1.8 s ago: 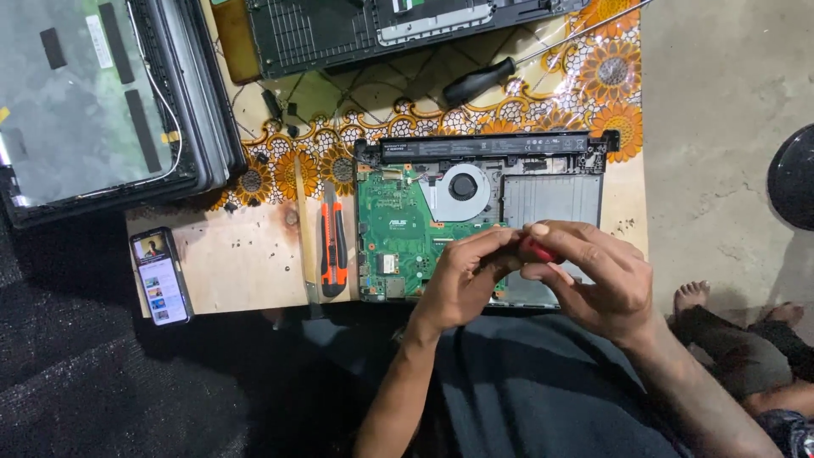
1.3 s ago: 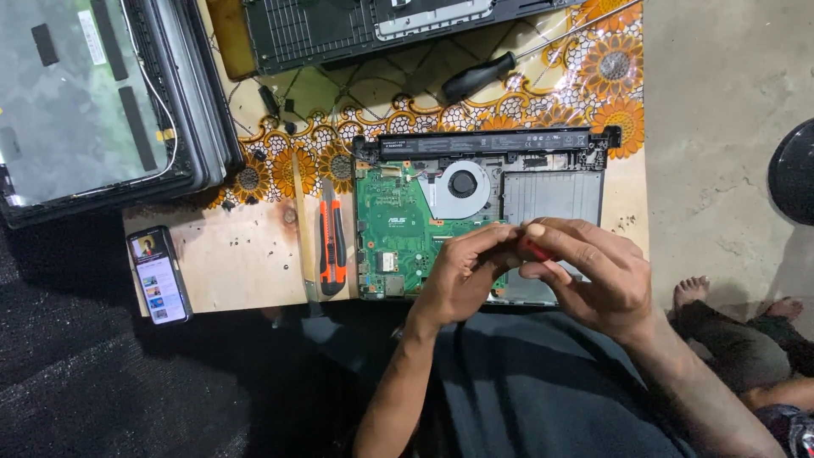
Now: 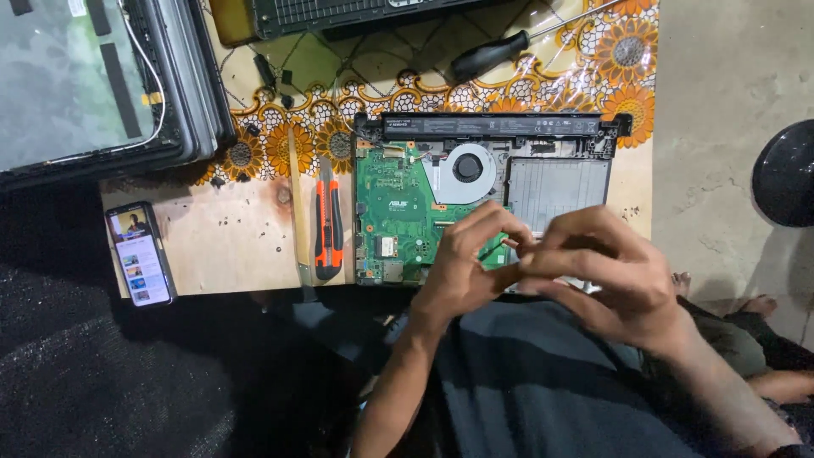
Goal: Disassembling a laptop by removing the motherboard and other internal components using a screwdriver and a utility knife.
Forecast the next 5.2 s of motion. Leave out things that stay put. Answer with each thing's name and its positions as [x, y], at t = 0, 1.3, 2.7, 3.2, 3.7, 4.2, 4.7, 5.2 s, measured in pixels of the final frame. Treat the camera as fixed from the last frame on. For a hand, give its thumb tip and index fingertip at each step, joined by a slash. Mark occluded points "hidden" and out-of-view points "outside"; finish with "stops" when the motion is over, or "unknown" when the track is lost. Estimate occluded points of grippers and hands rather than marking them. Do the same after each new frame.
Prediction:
red-handled screwdriver: [529, 260] [559, 245] [566, 257] [629, 222] [607, 232] [613, 227] [621, 225] [616, 221]
left hand: [543, 260]/[532, 246] [511, 251]/[517, 229] [501, 240]/[501, 242] [498, 238]/[498, 249] [506, 237]/[503, 242] [508, 235]/[506, 237] [446, 243]/[451, 239] [265, 277]/[266, 269]
right hand: [529, 289]/[524, 263] [508, 261]/[510, 244] [524, 256]/[522, 244] [570, 243]/[575, 229] [553, 245]/[553, 234] [559, 241]/[560, 230] [565, 240]/[565, 228] [561, 239]/[567, 225]

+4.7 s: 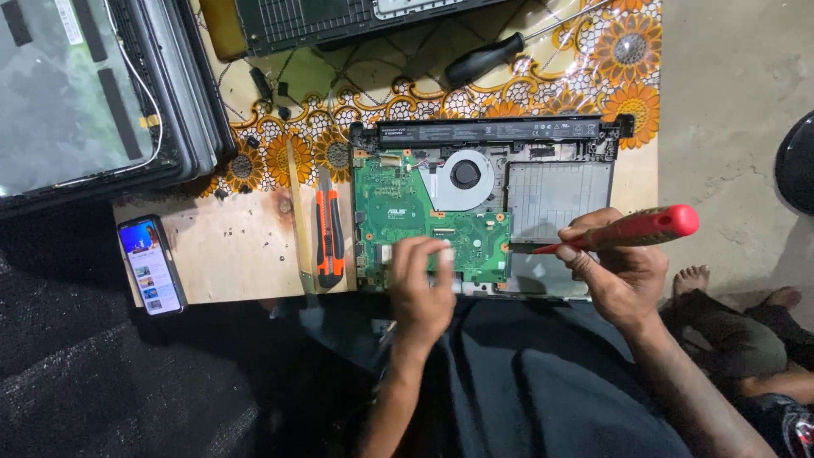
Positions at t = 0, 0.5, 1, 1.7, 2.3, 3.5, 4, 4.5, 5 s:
red-handled screwdriver: [619, 233] [614, 229] [616, 226] [531, 203] [514, 211] [548, 212] [530, 208] [406, 142] [396, 162]
left hand: [443, 251]/[448, 247] [268, 285]/[269, 278] [272, 282]/[268, 276] [314, 278]/[306, 273] [435, 295]/[380, 251] [420, 284]/[379, 233] stops
right hand: [561, 248]/[562, 236] [558, 247]/[564, 233] [561, 246]/[565, 232] [529, 245]/[541, 238] [520, 245]/[531, 245] [523, 253]/[534, 248] [527, 249]/[538, 248] [430, 172]/[440, 169] [424, 180]/[429, 177]

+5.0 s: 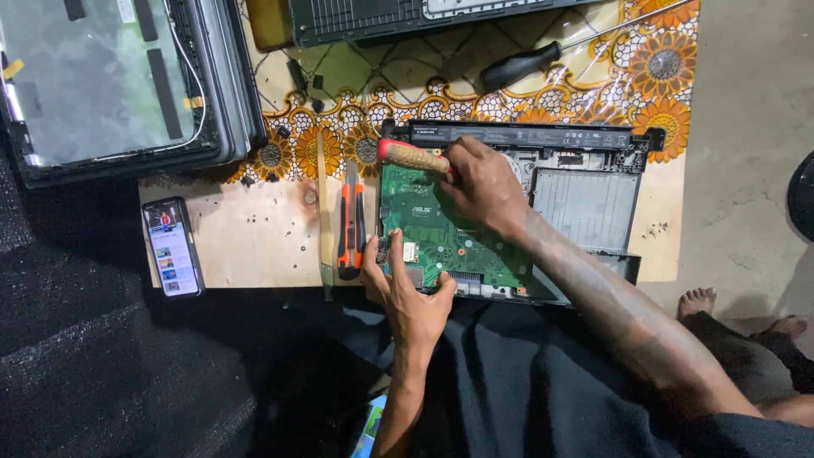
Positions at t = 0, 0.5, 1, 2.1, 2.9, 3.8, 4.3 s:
red-handled screwdriver: [422, 159] [436, 200] [555, 219] [571, 213] [537, 207] [412, 118] [421, 123]
green motherboard: [439, 229] [437, 230] [443, 230] [439, 229] [437, 230] [436, 234] [431, 250]
left hand: [439, 280]/[399, 231] [440, 283]/[399, 233] [440, 283]/[395, 233] [436, 280]/[390, 233] [430, 282]/[396, 236] [432, 284]/[397, 240] [429, 298]/[390, 257]
right hand: [449, 179]/[454, 176] [457, 198]/[463, 200] [555, 224]/[575, 247] [524, 253]/[538, 238] [532, 240]/[553, 254] [447, 141]/[458, 139] [459, 141]/[455, 133]

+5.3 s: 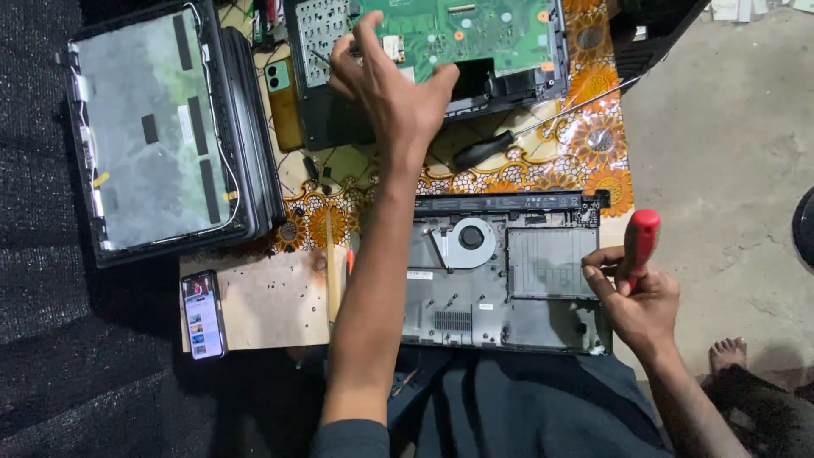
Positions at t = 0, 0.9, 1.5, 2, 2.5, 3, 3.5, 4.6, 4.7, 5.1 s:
red-handled screwdriver: [636, 252] [580, 277] [591, 272] [590, 263] [530, 208] [517, 196] [504, 163] [499, 208] [495, 209] [484, 208]
green motherboard: [448, 13] [438, 72] stops
left hand: [442, 71]/[385, 25] [447, 219]/[435, 197] [468, 271]/[449, 226] [463, 272]/[448, 227] [481, 261]/[469, 231] [445, 282]/[421, 242] [428, 232]/[434, 206] [506, 219]/[487, 198] [507, 221]/[485, 201] [495, 206]/[479, 204]
right hand: [589, 269]/[592, 264] [553, 296]/[556, 288] [556, 293]/[561, 286] [584, 290]/[568, 293] [507, 219]/[506, 217] [497, 209]/[496, 208] [486, 196]/[489, 197] [509, 217]/[476, 194] [534, 214]/[497, 174] [470, 215]/[483, 201]

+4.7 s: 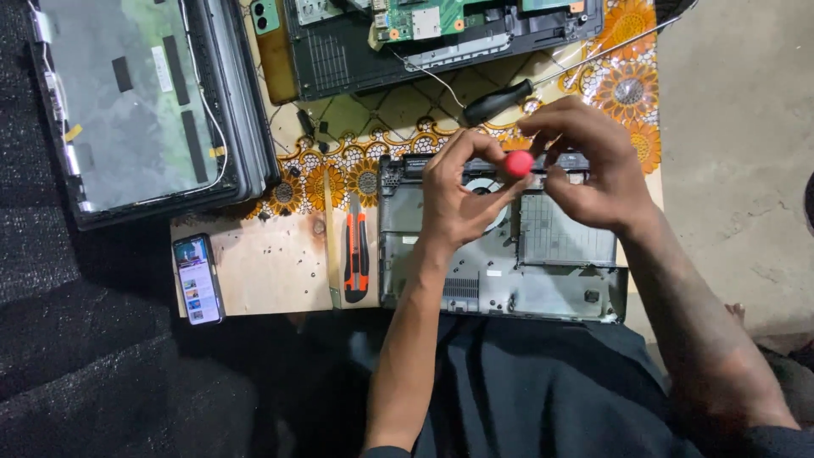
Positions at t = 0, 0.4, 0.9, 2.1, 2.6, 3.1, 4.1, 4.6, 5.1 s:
red-handled screwdriver: [514, 167] [502, 165] [515, 158] [524, 161] [515, 146] [538, 149] [549, 147] [536, 150] [540, 173]
silver cooling fan: [483, 193] [483, 193] [483, 193] [483, 193] [484, 194] [479, 199] [473, 206] [471, 205] [464, 209]
left hand: [526, 181]/[503, 158] [515, 163]/[496, 161] [495, 182]/[502, 157] [504, 175]/[495, 179] [499, 204]/[483, 183] [487, 236]/[460, 179] [486, 238]/[459, 186] [485, 237]/[462, 186] [486, 236]/[472, 187]
right hand: [557, 174]/[518, 126] [487, 174]/[503, 157] [501, 161]/[497, 146] [499, 179]/[495, 145] [499, 168]/[499, 166] [510, 166]/[511, 158] [511, 166]/[513, 163] [510, 167]/[506, 166] [496, 176]/[503, 178]

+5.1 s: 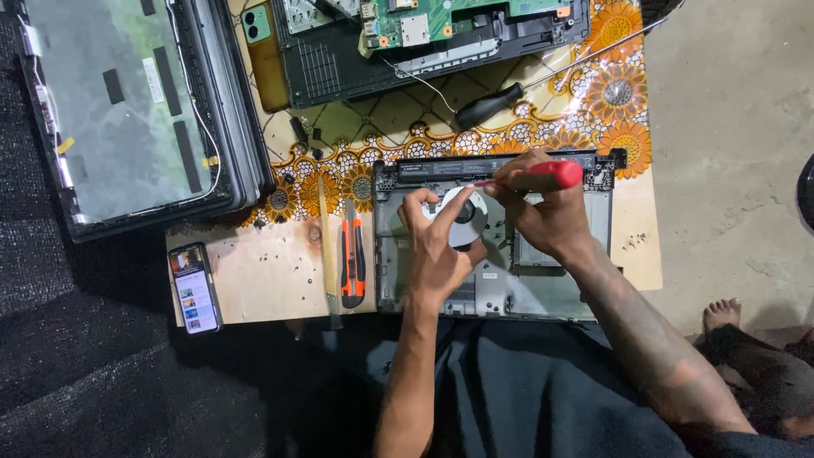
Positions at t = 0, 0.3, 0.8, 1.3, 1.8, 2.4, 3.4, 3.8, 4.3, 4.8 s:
red-handled screwdriver: [534, 178] [545, 172] [554, 165] [573, 139] [624, 174] [656, 208] [646, 210] [616, 185] [632, 183] [590, 119]
silver cooling fan: [459, 216] [458, 219] [461, 225] [459, 226] [420, 231] [340, 156] [362, 140] stops
left hand: [483, 241]/[468, 193] [478, 245]/[462, 192] [476, 255]/[469, 195] [476, 257]/[467, 197] [440, 256]/[412, 198] [359, 171]/[327, 132] [374, 166]/[336, 123] [450, 194]/[438, 149] [467, 179]/[465, 155] [463, 182]/[462, 155]
right hand: [491, 182]/[498, 184] [495, 180]/[505, 184] [497, 177]/[506, 178] [516, 167]/[517, 167] [563, 196]/[565, 197] [598, 225]/[604, 224] [612, 238]/[604, 228] [611, 214]/[615, 217] [609, 215]/[622, 211] [576, 176]/[601, 143]

